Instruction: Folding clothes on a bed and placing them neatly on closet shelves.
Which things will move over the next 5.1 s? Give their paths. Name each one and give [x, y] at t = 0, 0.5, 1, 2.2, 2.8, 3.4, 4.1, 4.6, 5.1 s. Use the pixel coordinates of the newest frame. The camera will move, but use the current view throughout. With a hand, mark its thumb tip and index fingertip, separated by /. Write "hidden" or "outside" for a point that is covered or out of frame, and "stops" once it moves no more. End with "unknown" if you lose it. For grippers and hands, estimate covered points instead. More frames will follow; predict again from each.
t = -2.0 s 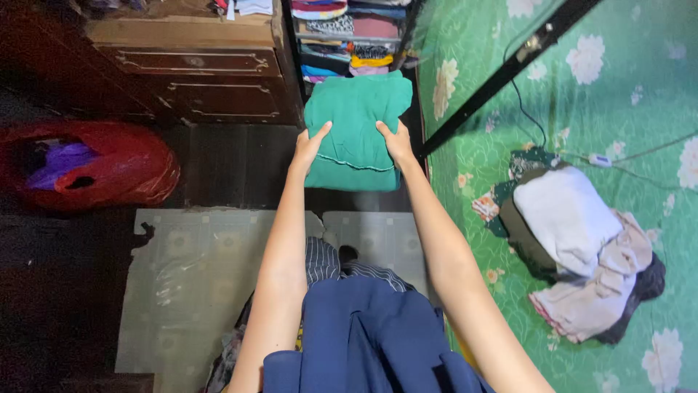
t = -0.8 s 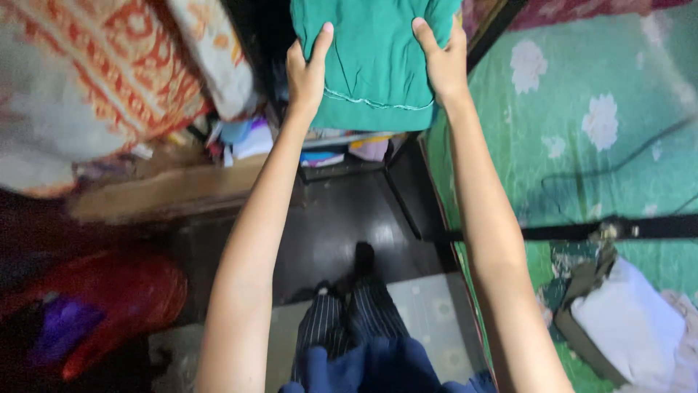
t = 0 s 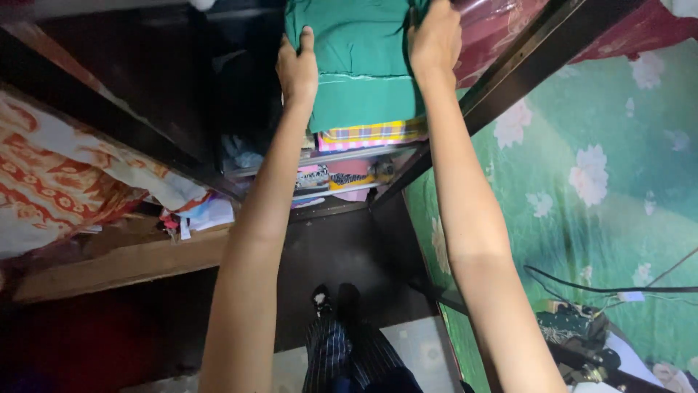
folded green garment: [362, 60] [363, 65] [368, 73] [368, 61] [378, 68] stops
left hand: [307, 30]/[292, 36] [312, 22]/[291, 4] [342, 63]/[329, 38] [320, 57]/[294, 55] [368, 62]/[348, 36] [371, 60]/[347, 37] [355, 65]/[353, 34] [352, 66]/[323, 40] [350, 66]/[326, 44]
right hand: [420, 25]/[434, 9] [417, 8]/outside [391, 55]/[400, 29] [392, 52]/[401, 30] [386, 52]/[397, 28] [385, 52]/[395, 29] [387, 52]/[398, 27] [386, 51]/[410, 11] [378, 55]/[382, 28]

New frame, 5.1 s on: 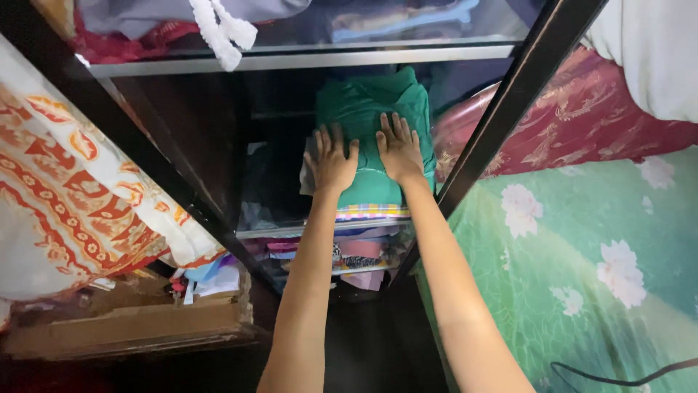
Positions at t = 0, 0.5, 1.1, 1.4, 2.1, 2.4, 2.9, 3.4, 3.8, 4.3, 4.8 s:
left hand: [356, 141]/[338, 126] [373, 139]/[362, 121] [350, 132]/[313, 123] [370, 135]/[363, 119] [372, 138]/[373, 113] [366, 138]/[365, 119] [358, 133]/[325, 126] [364, 135]/[352, 117] [337, 120]/[318, 90] [360, 142]/[340, 123] [331, 127]/[320, 140]

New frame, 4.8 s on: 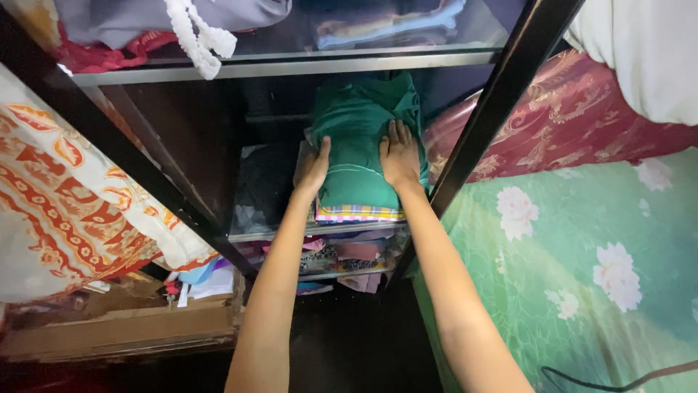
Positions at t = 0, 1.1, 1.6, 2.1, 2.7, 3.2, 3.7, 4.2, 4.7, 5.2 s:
left hand: [329, 132]/[318, 145] [329, 139]/[315, 141] [353, 145]/[343, 126] [338, 138]/[320, 115] [333, 143]/[303, 130] [339, 148]/[335, 126] [363, 156]/[360, 130] [331, 150]/[304, 140] [361, 155]/[357, 130] [350, 151]/[338, 130]
right hand: [384, 138]/[392, 121] [390, 128]/[405, 126] [374, 130]/[380, 119] [379, 117]/[387, 122] [380, 128]/[386, 119] [380, 132]/[386, 120] [373, 132]/[375, 122] [375, 131]/[374, 122] [374, 132]/[377, 125] [362, 139]/[358, 125]

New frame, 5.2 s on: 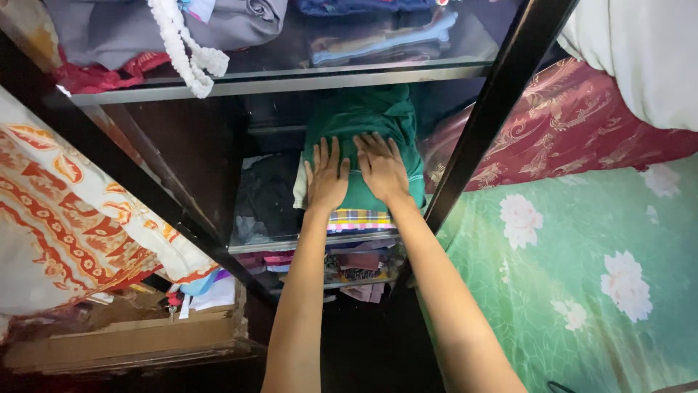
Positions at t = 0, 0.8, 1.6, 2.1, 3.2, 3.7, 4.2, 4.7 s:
left hand: [347, 161]/[336, 140] [343, 159]/[324, 134] [318, 266]/[315, 233] [384, 377]/[392, 369] outside outside outside outside
right hand: [358, 149]/[354, 135] [379, 150]/[380, 130] [393, 275]/[404, 245] outside outside outside outside outside

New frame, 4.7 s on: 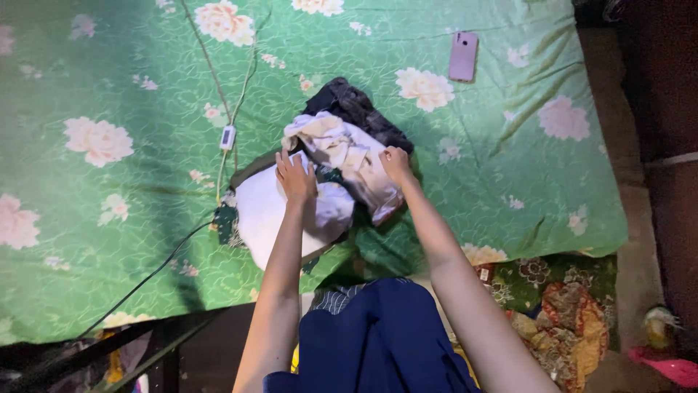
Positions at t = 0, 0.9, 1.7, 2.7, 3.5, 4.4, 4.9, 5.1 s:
dark plaid garment: [358, 111] [365, 115] [464, 154] [467, 153] [462, 166] [484, 155] [484, 148] [487, 146]
left hand: [311, 165]/[299, 157] [334, 175]/[327, 164] [394, 155]/[388, 137] [428, 145]/[427, 133] [415, 120]/[391, 114] [429, 122]/[424, 125] [403, 139]/[395, 135] [396, 160]/[388, 161]
right hand: [380, 154]/[382, 154] [395, 148]/[400, 146] [476, 112]/[473, 125] [525, 129]/[519, 129] [546, 116]/[542, 119] [533, 104]/[530, 99] [541, 92]/[542, 86] [540, 111]/[543, 106]

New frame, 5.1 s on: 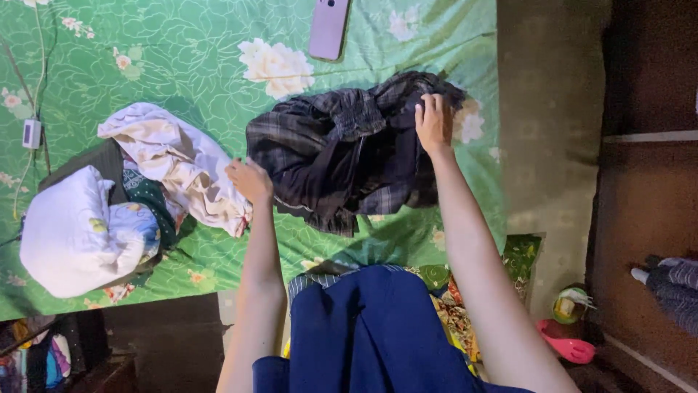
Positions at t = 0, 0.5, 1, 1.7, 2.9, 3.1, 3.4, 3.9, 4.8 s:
dark plaid garment: [349, 148] [349, 147] [349, 151] [349, 156] [352, 165] [351, 169] [353, 169] [353, 178] [356, 171]
left hand: [249, 159]/[240, 159] [283, 191]/[278, 203] [256, 204]/[260, 206] [264, 222]/[269, 225] [289, 243]/[281, 251] [278, 242]/[289, 247] [286, 253]/[290, 277] [274, 233]/[269, 236] [292, 158]/[279, 147]
right hand: [417, 106]/[422, 99] [416, 166]/[423, 172] [404, 189]/[412, 187] [419, 186]/[419, 196] [449, 200]/[451, 211] [446, 199]/[445, 202] [448, 203]/[448, 204] [441, 188]/[449, 184] [366, 129]/[376, 124]

